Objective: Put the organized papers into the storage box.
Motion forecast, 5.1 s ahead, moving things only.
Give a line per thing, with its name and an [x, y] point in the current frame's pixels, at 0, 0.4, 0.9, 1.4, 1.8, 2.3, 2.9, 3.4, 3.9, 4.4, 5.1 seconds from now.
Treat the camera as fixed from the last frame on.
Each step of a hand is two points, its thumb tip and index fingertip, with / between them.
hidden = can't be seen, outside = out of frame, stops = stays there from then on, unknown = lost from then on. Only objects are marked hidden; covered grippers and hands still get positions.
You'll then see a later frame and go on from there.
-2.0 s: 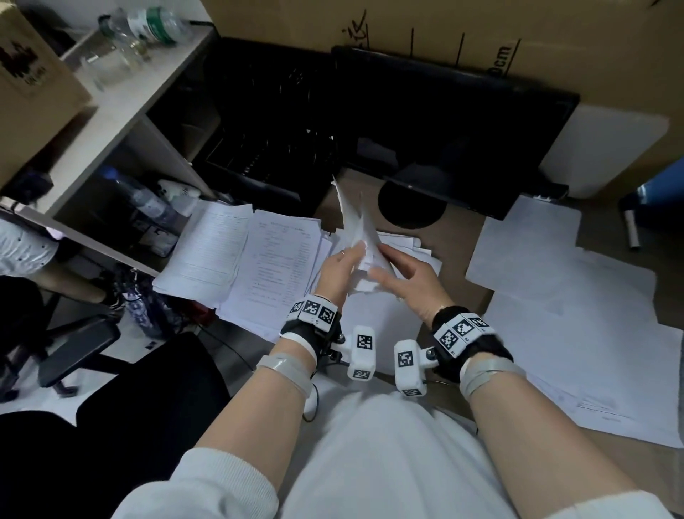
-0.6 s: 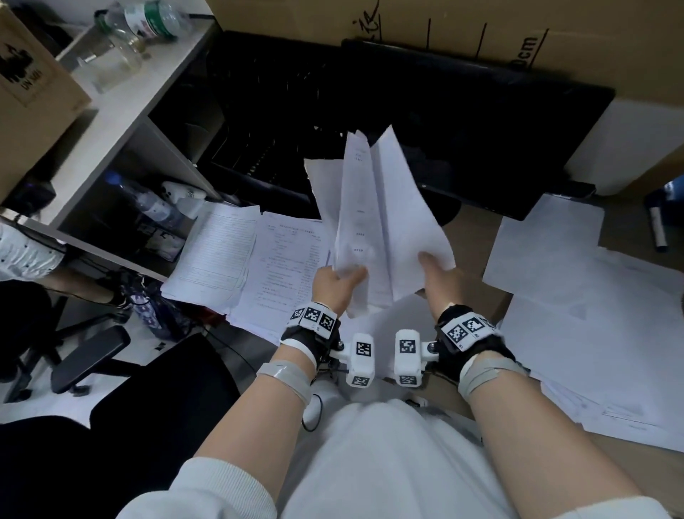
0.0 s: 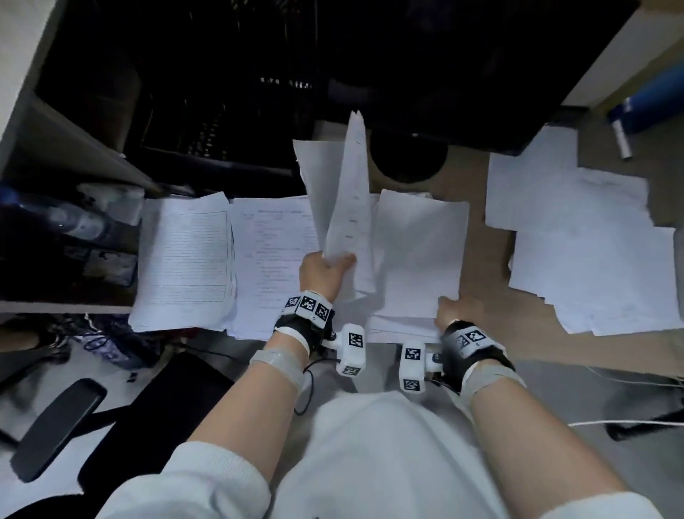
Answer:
small bundle of white papers: [342, 209] [351, 207] [401, 217] [421, 234] [401, 230] [306, 209] [236, 173] [229, 214] [206, 202] [123, 210] [100, 208]
blank white sheet: [419, 257] [417, 261] [405, 259] stops
lightly printed sheet: hidden hidden hidden hidden hidden hidden hidden hidden hidden [263, 210] [239, 257]
left hand: [354, 254]/[344, 260] [355, 241]/[356, 252] [410, 244]/[427, 263] [433, 249]/[450, 263] [430, 257]/[418, 258] [317, 259]/[310, 259] [226, 210]/[245, 223] [202, 257]/[208, 259] [198, 262]/[208, 263] [172, 265]/[176, 268] [104, 263]/[95, 270]
right hand: [441, 303]/[449, 300] [443, 296]/[456, 305] [435, 257]/[430, 222] [448, 307]/[440, 238] [432, 310]/[419, 268] [393, 234]/[394, 226] [225, 234]/[235, 219] [271, 234]/[290, 245] [255, 229]/[269, 242] [296, 225]/[300, 235] [250, 261]/[255, 263]

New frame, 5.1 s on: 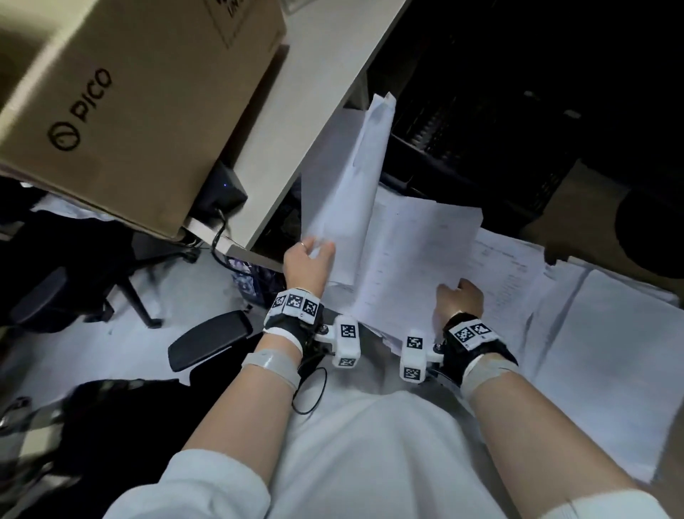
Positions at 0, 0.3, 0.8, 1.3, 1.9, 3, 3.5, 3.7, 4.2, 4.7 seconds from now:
small bundle of white papers: [344, 187] [355, 188] [407, 220] [509, 280] [513, 250] [585, 269] [660, 319] outside outside outside
lightly printed sheet: [415, 268] [396, 255] [359, 249] stops
blank white sheet: hidden hidden hidden hidden [594, 270] [644, 357] [635, 364] stops
left hand: [330, 242]/[311, 240] [333, 241]/[320, 239] [396, 247]/[399, 273] [493, 272]/[496, 300] [508, 324]/[500, 318] [553, 323]/[556, 328] [651, 375]/[651, 376] outside/[666, 379] outside [658, 336]/[669, 331]
right hand: [444, 289]/[448, 292] [402, 274]/[403, 275] [416, 263]/[442, 228] [494, 357]/[543, 296] [616, 326]/[597, 321] [675, 424]/outside outside outside outside outside

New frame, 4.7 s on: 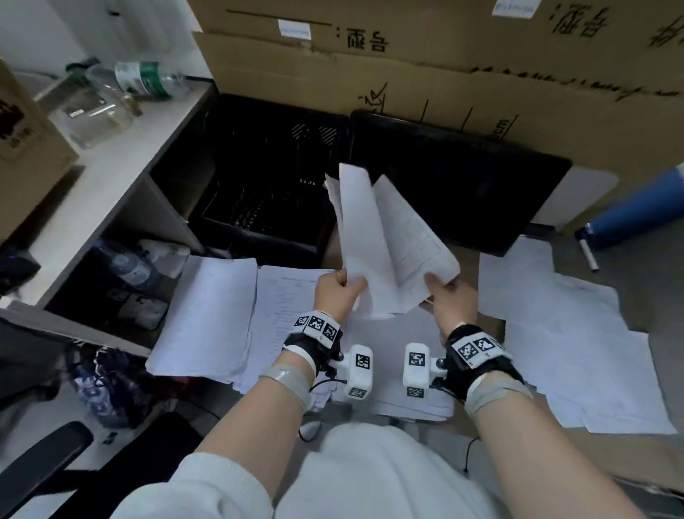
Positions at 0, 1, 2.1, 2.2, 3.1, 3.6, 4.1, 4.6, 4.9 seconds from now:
small bundle of white papers: [361, 238] [263, 286] [176, 291] [198, 281] [278, 250] [319, 273] [277, 289] [262, 285] [273, 272]
printed form sheet: [415, 244] [310, 310] [167, 308] [167, 308] [167, 308] [167, 308] hidden hidden hidden
sheet with dense text: hidden hidden hidden hidden hidden [302, 273] [221, 307] [206, 312] [202, 319]
left hand: [362, 285]/[367, 281] [259, 319]/[255, 324] [195, 328]/[183, 344] [215, 319]/[205, 332] [278, 279]/[254, 292] [267, 295]/[266, 302] [174, 351]/[172, 337] [175, 326]/[164, 311] [230, 298]/[226, 305]
right hand: [428, 278]/[428, 280] [346, 348]/[344, 352] [218, 313]/[235, 298] [221, 309]/[233, 297] [300, 264]/[293, 268] [319, 290]/[321, 290] [304, 307]/[302, 311] [289, 294]/[289, 291] [302, 285]/[306, 278]

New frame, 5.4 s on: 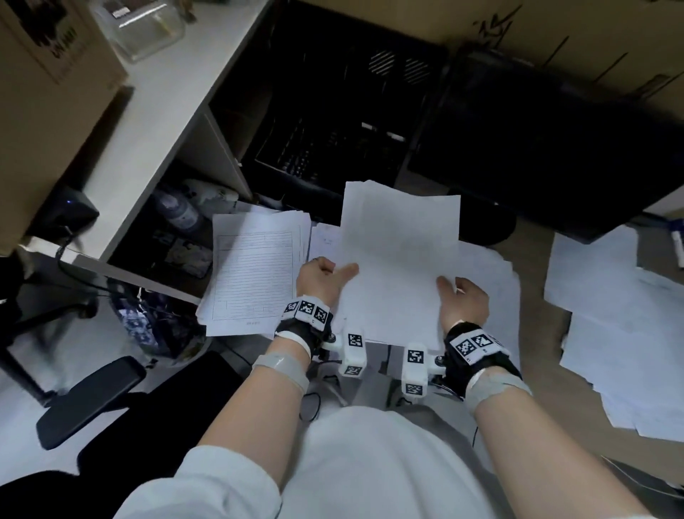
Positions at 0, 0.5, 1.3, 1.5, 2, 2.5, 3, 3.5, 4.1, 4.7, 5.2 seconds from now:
small bundle of white papers: [398, 262] [405, 262] [410, 273] [380, 288] [313, 273] [290, 231] [419, 246] [475, 314] [455, 307] stops
printed sheet with small pictures: hidden [517, 258] [440, 293] [413, 315] [381, 295] [355, 289] [341, 290] stops
pile of loose white papers: [622, 332] [622, 332] [622, 332] [622, 332] [622, 332] [622, 332] [622, 332] [622, 332] [622, 332] [622, 332] [594, 321]
left hand: [356, 264]/[338, 272] [398, 277]/[402, 278] [424, 300]/[421, 298] [397, 307]/[391, 312] [285, 272]/[279, 295] [287, 241]/[288, 239] [437, 288]/[441, 274] [448, 301]/[443, 288] [509, 309]/[504, 297] [582, 296]/[565, 285] [569, 292]/[553, 285]
right hand: [445, 276]/[452, 280] [562, 285]/[556, 283] [481, 307]/[500, 307] [444, 322]/[447, 336] [406, 312]/[409, 322] [383, 304]/[380, 293] [448, 270]/[438, 275] [519, 327]/[511, 328] [564, 338]/[559, 325] [654, 333]/[655, 332] [629, 305]/[626, 317]

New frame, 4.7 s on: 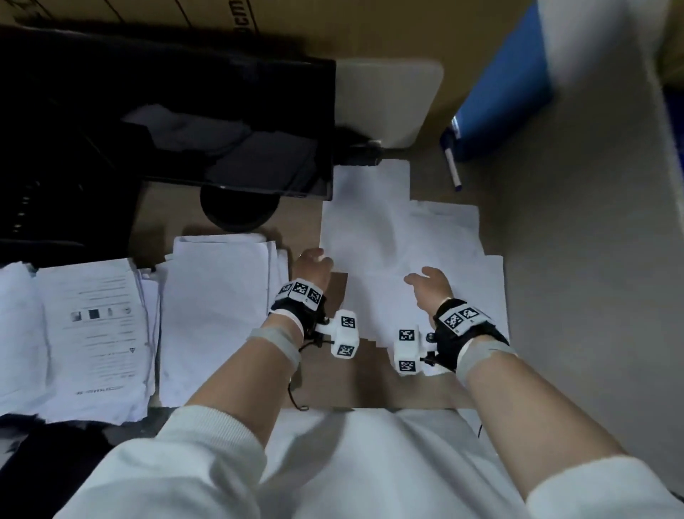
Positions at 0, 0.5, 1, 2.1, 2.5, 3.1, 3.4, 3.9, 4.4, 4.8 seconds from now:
pile of loose white papers: [415, 268] [404, 265] [408, 279] [425, 286] [424, 289] [403, 280] [383, 280] [407, 281] [421, 279] [413, 280]
left hand: [329, 262]/[322, 251] [341, 253]/[333, 249] [370, 273]/[331, 272] [395, 293]/[370, 272] [393, 270]/[388, 274] [347, 314]/[345, 302] [362, 294]/[344, 291] [394, 311]/[384, 310] [409, 298]/[391, 280] [410, 300]/[384, 291]
right hand: [405, 276]/[421, 269] [398, 248]/[411, 257] [434, 291]/[476, 287] unknown

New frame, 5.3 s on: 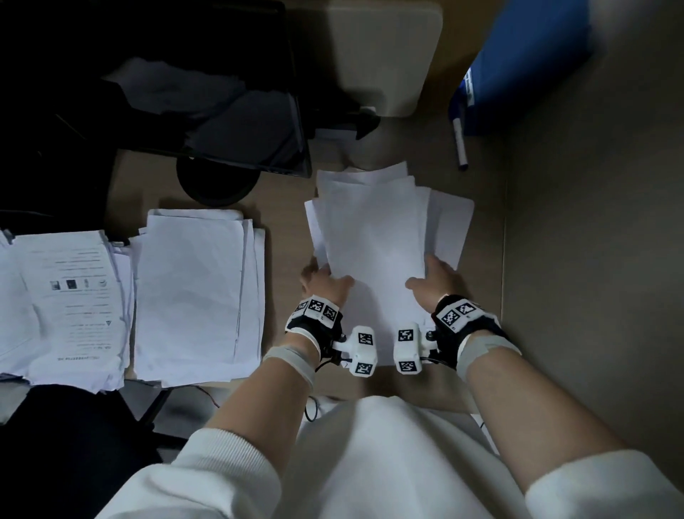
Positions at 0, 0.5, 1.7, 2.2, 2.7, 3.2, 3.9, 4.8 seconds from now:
pile of loose white papers: [376, 257] [364, 256] [361, 261] [380, 200] [350, 260] [337, 234] [50, 321] outside
left hand: [350, 280]/[337, 271] [344, 274]/[311, 272] [344, 274]/[322, 280] [324, 261]/[323, 252] [308, 272]/[298, 249] [304, 273]/[296, 264] [36, 327]/outside outside/[32, 329]
right hand: [408, 280]/[421, 263] [402, 287]/[401, 276] [390, 272]/[405, 265] [416, 269]/[417, 272] [386, 280]/[389, 268] [370, 241]/[385, 241] [128, 321]/[102, 311] [20, 381]/[8, 287]

